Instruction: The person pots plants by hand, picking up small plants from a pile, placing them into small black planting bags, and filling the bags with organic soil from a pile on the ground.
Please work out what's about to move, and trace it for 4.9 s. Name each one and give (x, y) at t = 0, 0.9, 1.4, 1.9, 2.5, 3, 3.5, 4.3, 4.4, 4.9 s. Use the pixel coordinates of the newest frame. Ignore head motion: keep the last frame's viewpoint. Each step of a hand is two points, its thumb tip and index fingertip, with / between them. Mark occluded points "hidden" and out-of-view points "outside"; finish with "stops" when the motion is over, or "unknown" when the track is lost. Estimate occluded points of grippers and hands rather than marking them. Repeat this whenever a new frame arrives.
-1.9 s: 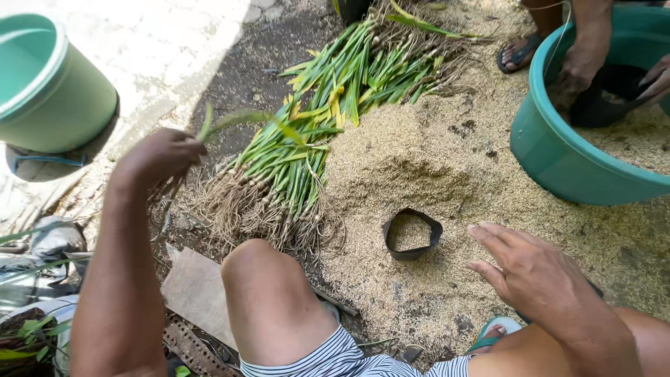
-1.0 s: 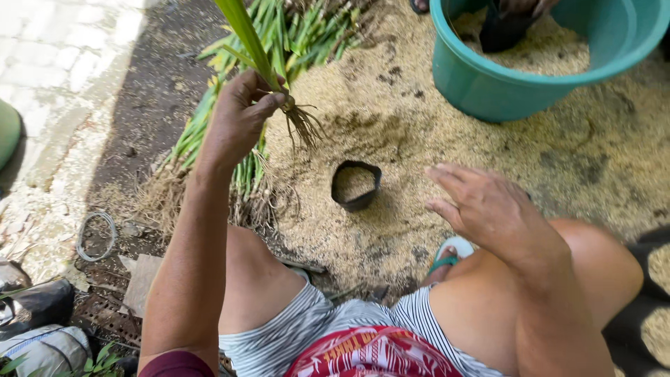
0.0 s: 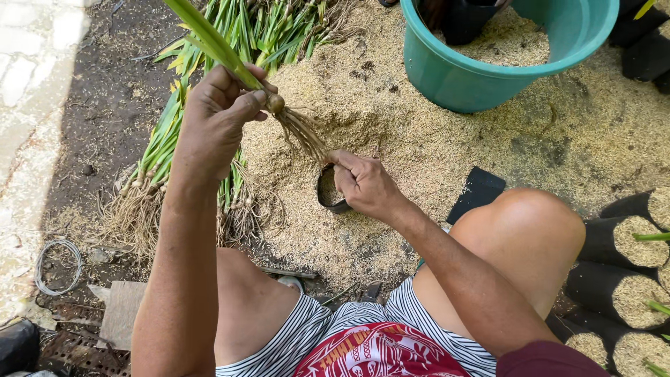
seedling with yellow-green leaves: (236, 65) (256, 68) (260, 102) (237, 115) (248, 115) (254, 116) (261, 121) (275, 122) (282, 125) (333, 143)
small open black planting bag: (333, 188) (333, 188) (333, 188) (333, 188) (333, 188) (333, 188) (338, 190) (347, 191) stops
left hand: (264, 92)/(266, 76) (280, 89)/(282, 74) (276, 121)/(278, 112) (254, 135)/(256, 127) (262, 136)/(264, 130) (262, 134)/(265, 130) (265, 138)/(270, 130) (277, 138)/(280, 135) (285, 140)/(286, 140) (337, 170)/(338, 165)
right hand: (338, 172)/(322, 163) (341, 156)/(336, 150) (355, 155)/(340, 166) (366, 131)/(361, 147) (356, 152)/(346, 165) (342, 185)/(340, 179) (358, 195)/(356, 201) (346, 183)/(330, 178) (346, 180)/(334, 177) (382, 169)/(372, 167)

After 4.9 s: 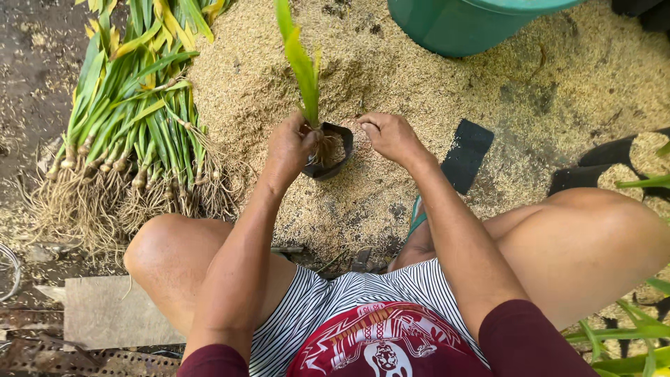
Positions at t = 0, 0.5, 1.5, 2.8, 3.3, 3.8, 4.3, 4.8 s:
seedling with yellow-green leaves: (310, 99) (339, 104) (361, 98) (325, 110) (311, 110) (331, 108) (317, 115) (320, 124)
left hand: (317, 133)/(318, 127) (331, 129)/(329, 128) (306, 154)/(298, 159) (296, 150)/(291, 158) (293, 144)/(291, 155) (306, 169)/(303, 172) (302, 163)/(303, 163) (320, 148)/(318, 133)
right hand: (368, 128)/(356, 126) (362, 126)/(354, 122) (340, 115)/(336, 113) (324, 130)/(321, 131) (319, 140)/(319, 144) (320, 138)/(319, 138) (321, 142)/(325, 146) (309, 153)/(316, 149)

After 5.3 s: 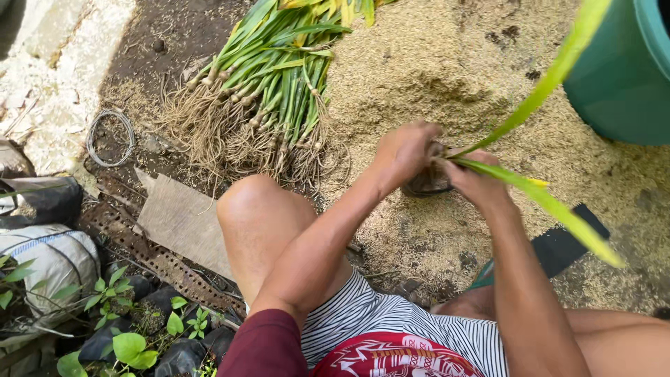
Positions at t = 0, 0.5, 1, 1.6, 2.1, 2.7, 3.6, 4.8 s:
seedling with yellow-green leaves: (466, 155) (424, 90) (284, 79) (314, 101) (314, 101) (312, 85) (477, 24) (469, 121)
green seedling with long roots: hidden hidden (228, 79) (200, 39) (325, 15) (270, 66) stops
small open black planting bag: (427, 175) (427, 175) (427, 175) (442, 159) (433, 168) stops
left hand: (439, 148)/(443, 139) (258, 107)/(263, 118) (219, 108)/(223, 110) (215, 78)/(219, 66) (329, 71)/(339, 62) (325, 128)/(312, 137) (463, 52)/(473, 45) (444, 147)/(445, 148)
right hand: (440, 163)/(441, 159) (416, 124)/(417, 125) (314, 142)/(318, 141) (384, 159)/(376, 155) (451, 141)/(437, 132) (498, 191)/(494, 176) (578, 178)/(573, 157) (577, 163)/(569, 157)

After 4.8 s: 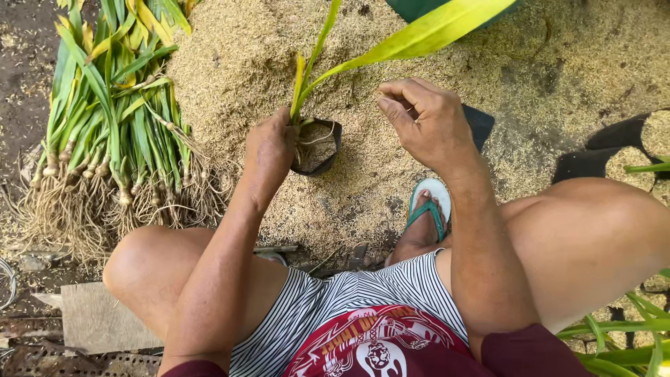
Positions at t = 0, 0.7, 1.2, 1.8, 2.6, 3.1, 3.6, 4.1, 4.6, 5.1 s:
seedling with yellow-green leaves: (299, 96) (292, 105) (310, 115) (285, 106) (296, 129) (283, 138) (283, 150) (293, 155) (293, 150) (297, 147)
left hand: (296, 129)/(297, 130) (309, 143)/(312, 138) (319, 139)/(317, 137) (312, 140)/(301, 139) (309, 143)/(307, 141) (310, 144)/(303, 141) (307, 155)/(305, 152) (306, 161)/(308, 156) (309, 147)/(311, 151) (304, 150)/(303, 155)
right hand: (384, 98)/(379, 94) (392, 100)/(385, 94) (352, 123)/(345, 121) (327, 154)/(320, 150) (304, 132)/(300, 131) (354, 124)/(360, 118) (344, 112)/(352, 84) (350, 124)/(327, 105) (349, 132)/(337, 106) (321, 150)/(315, 136)

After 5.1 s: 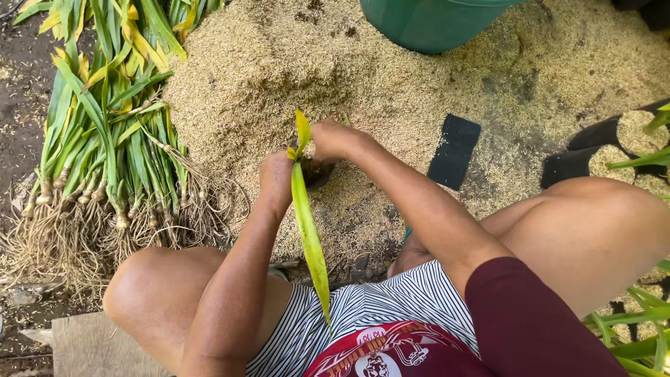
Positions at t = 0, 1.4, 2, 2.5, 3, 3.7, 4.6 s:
left hand: (304, 163)/(302, 168) (309, 165)/(308, 159) (297, 153)/(301, 154) (293, 157)/(298, 162) (298, 162)/(302, 168) (299, 149)/(305, 168) (300, 157)/(305, 162)
right hand: (321, 161)/(314, 148) (352, 147)/(322, 126) (319, 164)/(308, 150) (339, 184)/(315, 177) (345, 165)/(306, 153) (350, 177)/(360, 145) (352, 151)/(342, 129)

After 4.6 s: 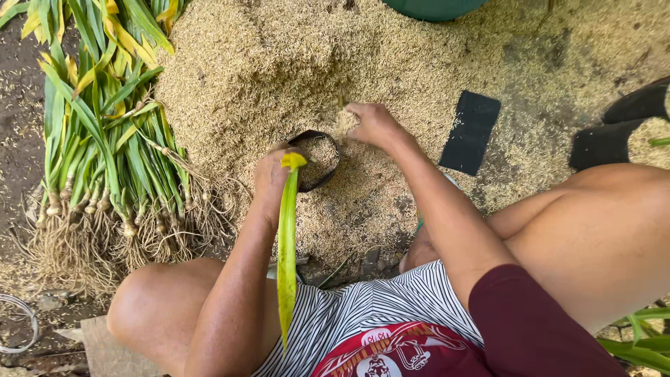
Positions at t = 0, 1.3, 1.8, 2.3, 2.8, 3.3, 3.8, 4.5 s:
seedling with yellow-green leaves: (292, 164) (297, 157) (307, 160) (291, 143) (283, 140) (298, 127) (309, 129) (310, 123)
left hand: (300, 158)/(307, 161) (287, 157)/(289, 171) (298, 155)/(315, 157) (289, 152)/(292, 152) (294, 152)/(304, 158) (311, 160)/(297, 154) (311, 158)/(305, 155) (310, 155)/(305, 151)
right hand: (357, 144)/(345, 121) (335, 163)/(328, 160) (344, 169)/(341, 164) (375, 146)/(375, 127) (351, 161)/(329, 121) (347, 163)/(341, 156) (312, 168)/(312, 141) (343, 181)/(328, 174)

